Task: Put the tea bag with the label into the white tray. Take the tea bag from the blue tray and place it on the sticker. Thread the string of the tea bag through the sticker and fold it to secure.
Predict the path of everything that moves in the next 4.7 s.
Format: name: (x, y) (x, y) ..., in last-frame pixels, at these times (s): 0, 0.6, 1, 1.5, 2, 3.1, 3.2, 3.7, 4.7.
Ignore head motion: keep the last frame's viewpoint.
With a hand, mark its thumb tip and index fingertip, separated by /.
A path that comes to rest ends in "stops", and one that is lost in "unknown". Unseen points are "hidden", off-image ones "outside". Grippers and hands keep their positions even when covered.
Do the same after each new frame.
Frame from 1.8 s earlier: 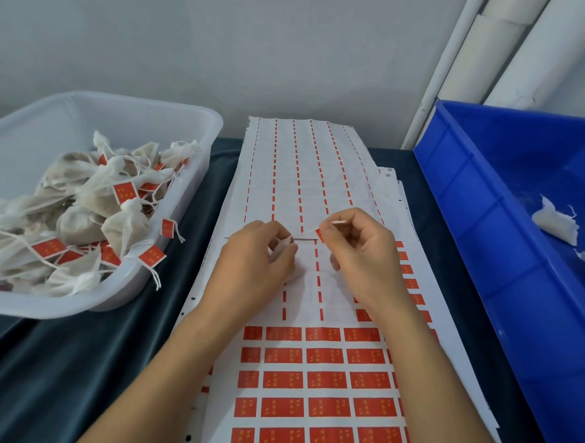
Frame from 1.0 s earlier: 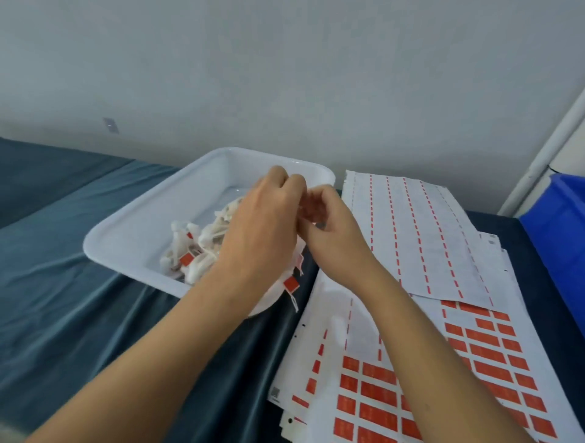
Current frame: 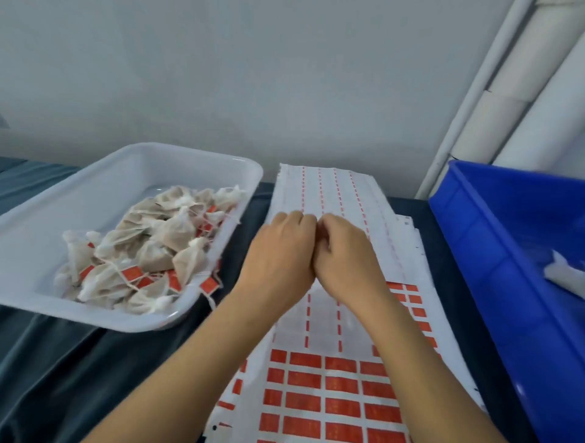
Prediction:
white drawstring tea bag: hidden (522, 248) (522, 248) (522, 248) (541, 270) (358, 296) (357, 299) (357, 303) (362, 309)
left hand: (304, 243)/(313, 234) (416, 306)/(426, 266) (454, 354)/(468, 307) (449, 359)/(456, 318) (451, 359)/(459, 319) (368, 277)/(369, 282) (367, 282)/(370, 287) (371, 275)/(371, 289) (365, 277)/(370, 287)
right hand: (317, 233)/(310, 238) (411, 270)/(411, 273) (552, 250)/(548, 254) (516, 284)/(524, 290) (528, 246)/(543, 264) (357, 245)/(357, 276) (358, 245)/(348, 268) (361, 253)/(375, 285) (432, 236)/(406, 260)

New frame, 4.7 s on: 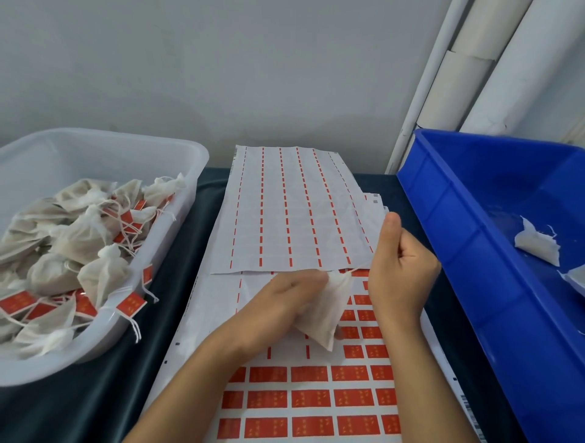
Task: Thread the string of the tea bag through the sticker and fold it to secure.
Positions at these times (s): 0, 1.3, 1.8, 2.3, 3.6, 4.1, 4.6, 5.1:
white drawstring tea bag: (325, 307) (320, 287) (313, 288) (298, 270) (299, 274) (287, 261) (282, 260) (288, 270)
left hand: (326, 270)/(334, 279) (328, 266)/(340, 288) (318, 263)/(333, 286) (296, 246)/(318, 258) (311, 268)/(310, 269) (298, 248)/(299, 253) (293, 247)/(299, 256) (307, 257)/(310, 271)
right hand: (398, 215)/(371, 245) (352, 224)/(336, 208) (327, 240)/(318, 250) (322, 243)/(314, 259) (312, 248)/(307, 250) (306, 254)/(301, 254) (304, 255)/(297, 257) (308, 254)/(303, 249)

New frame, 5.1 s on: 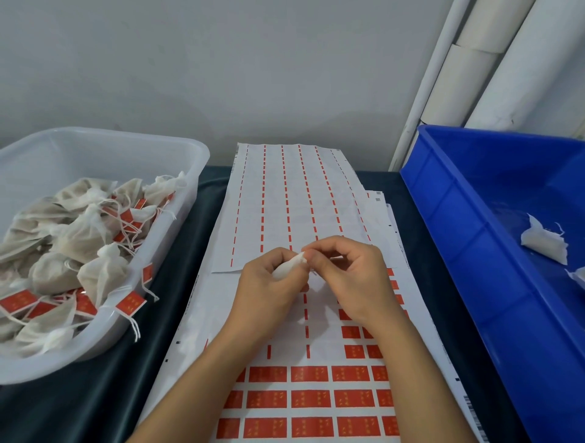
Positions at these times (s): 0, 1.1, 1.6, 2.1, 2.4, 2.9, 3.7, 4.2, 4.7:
white drawstring tea bag: (288, 269) (279, 263) (283, 267) (291, 270) (298, 272) (306, 280) (302, 285) (300, 286) (301, 295)
left hand: (307, 255)/(310, 270) (294, 249)/(304, 267) (299, 255)/(305, 271) (298, 255)/(306, 253) (310, 257)/(319, 261) (309, 268)/(321, 269) (316, 263)/(328, 270) (315, 259)/(327, 265) (310, 252)/(315, 259)
right hand: (308, 252)/(303, 248) (299, 264)/(300, 252) (300, 255)/(305, 255) (315, 243)/(315, 243) (338, 236)/(343, 236) (337, 239)/(335, 239) (344, 250)/(334, 246) (340, 242)/(335, 239) (362, 248)/(364, 261)

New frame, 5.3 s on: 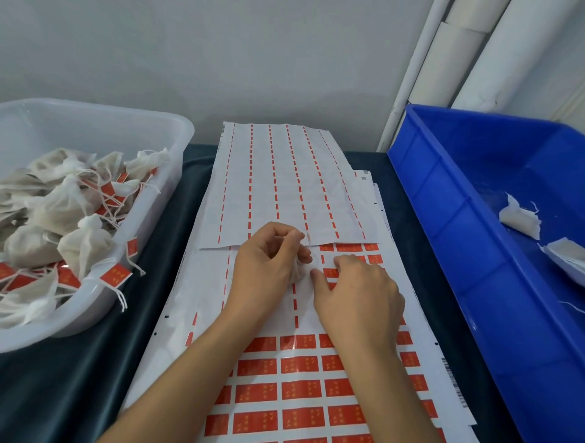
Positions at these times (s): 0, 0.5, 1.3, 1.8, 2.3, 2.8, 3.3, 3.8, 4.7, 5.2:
red sticker label: (333, 273) (333, 273) (326, 274) (334, 277) (339, 279) (337, 278) (337, 275) (355, 268) (329, 235) (315, 235)
right hand: (310, 265)/(336, 254) (312, 265)/(334, 251) (311, 265)/(330, 263) (321, 261)/(335, 267) (324, 258)/(335, 272) (326, 258)/(334, 272) (327, 261)/(336, 265) (373, 242)/(375, 251) (333, 234)/(332, 233) (325, 239)/(315, 236)

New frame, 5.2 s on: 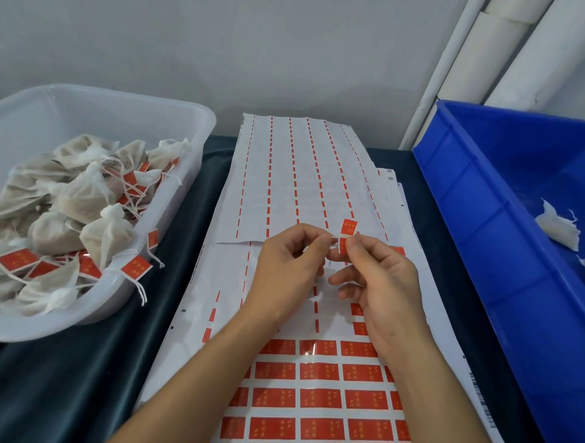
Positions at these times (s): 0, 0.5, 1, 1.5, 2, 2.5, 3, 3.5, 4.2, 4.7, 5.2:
white drawstring tea bag: (315, 278) (315, 280) (316, 280) (306, 254) (305, 255) (303, 253) (301, 253) (311, 259) (313, 259) (308, 258) (308, 259)
red sticker label: (346, 237) (342, 239) (343, 238) (337, 241) (330, 239) (329, 239) (328, 239) (333, 237) (345, 240) (343, 244) (343, 251)
left hand: (328, 231)/(337, 241) (328, 232)/(340, 241) (330, 233)/(343, 243) (331, 238)/(340, 245) (325, 234)/(330, 247) (325, 231)/(327, 243) (325, 229)/(327, 241) (329, 232)/(332, 245) (341, 246)/(328, 239) stops
right hand: (351, 240)/(339, 235) (347, 242)/(340, 237) (349, 241)/(341, 239) (347, 240)/(338, 237) (346, 242)/(336, 231) (353, 239)/(351, 230) (357, 236)/(354, 225) (346, 241)/(333, 233) (352, 238)/(343, 244) (361, 234)/(347, 242) (355, 235)/(347, 241)

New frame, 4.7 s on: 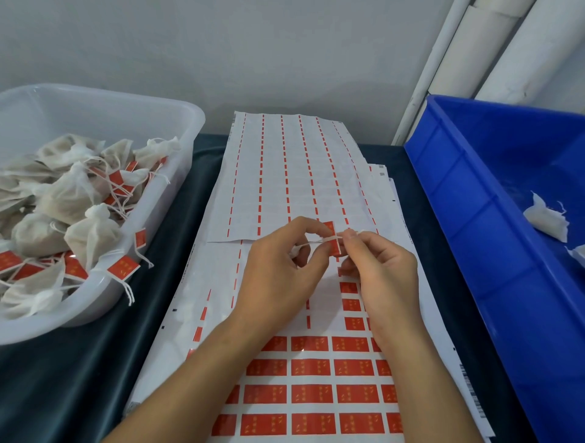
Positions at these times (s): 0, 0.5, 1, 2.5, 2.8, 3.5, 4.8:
white drawstring tea bag: (298, 255) (298, 256) (299, 257) (298, 258) (298, 258) (298, 257) (300, 278)
red sticker label: (333, 239) (333, 247) (333, 251) (332, 253) (327, 251) (326, 251) (327, 245)
left hand: (334, 240)/(335, 230) (332, 241)/(332, 239) (325, 243)/(333, 247) (323, 245)/(332, 247) (320, 245)/(330, 245) (320, 243)/(325, 250) (312, 233)/(319, 245)
right hand: (350, 229)/(337, 238) (345, 230)/(337, 237) (346, 232)/(338, 237) (348, 232)/(340, 237) (332, 242)/(328, 237) (334, 242)/(329, 242) (318, 248)/(313, 257)

